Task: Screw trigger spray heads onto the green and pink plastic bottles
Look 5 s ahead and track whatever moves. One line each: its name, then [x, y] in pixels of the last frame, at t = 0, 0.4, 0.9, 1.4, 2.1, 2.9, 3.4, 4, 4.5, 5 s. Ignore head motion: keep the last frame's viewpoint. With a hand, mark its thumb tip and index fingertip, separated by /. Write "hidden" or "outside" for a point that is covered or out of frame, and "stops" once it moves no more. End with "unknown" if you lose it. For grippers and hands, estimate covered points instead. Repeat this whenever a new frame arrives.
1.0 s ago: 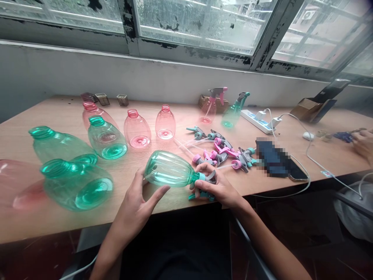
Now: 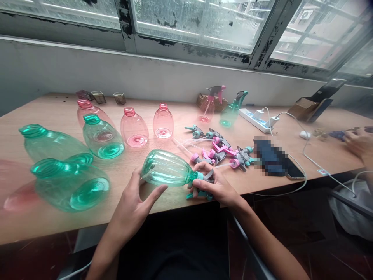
left hand: [164, 183]/[155, 167] [164, 184]/[156, 166] [165, 183]/[156, 167] [164, 184]/[156, 168] [165, 184]/[156, 166] [163, 184]/[153, 162] [161, 183]/[151, 161] [160, 183]/[149, 161] [158, 181]/[152, 161] [161, 184]/[153, 164]

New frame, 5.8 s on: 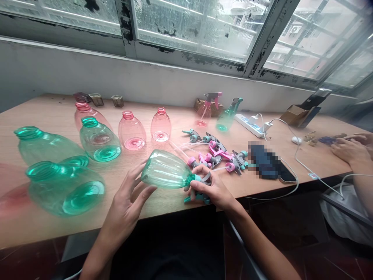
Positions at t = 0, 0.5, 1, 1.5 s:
green plastic bottle: [166, 170] [164, 173] [167, 170] [132, 190]
teal and grey trigger spray head: [200, 186] [200, 187] [201, 186] [188, 207]
left hand: [154, 185]/[148, 164] [149, 179]/[147, 168] [150, 184]/[149, 162] [93, 205]/[109, 181]
right hand: [190, 184]/[193, 178] [189, 185]/[193, 179] [195, 178]/[195, 176] [165, 206]/[170, 193]

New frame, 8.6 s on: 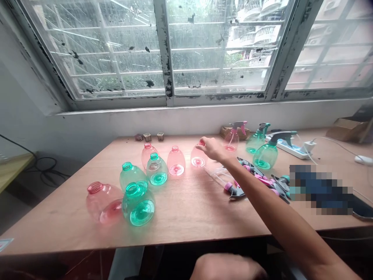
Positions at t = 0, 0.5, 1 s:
pink plastic bottle: [199, 155] [205, 189] [188, 189]
left hand: outside [196, 202]/[187, 175] [185, 191]/[176, 178]
right hand: [196, 146]/[200, 145] [226, 197]/[226, 189] [227, 196]/[228, 186]

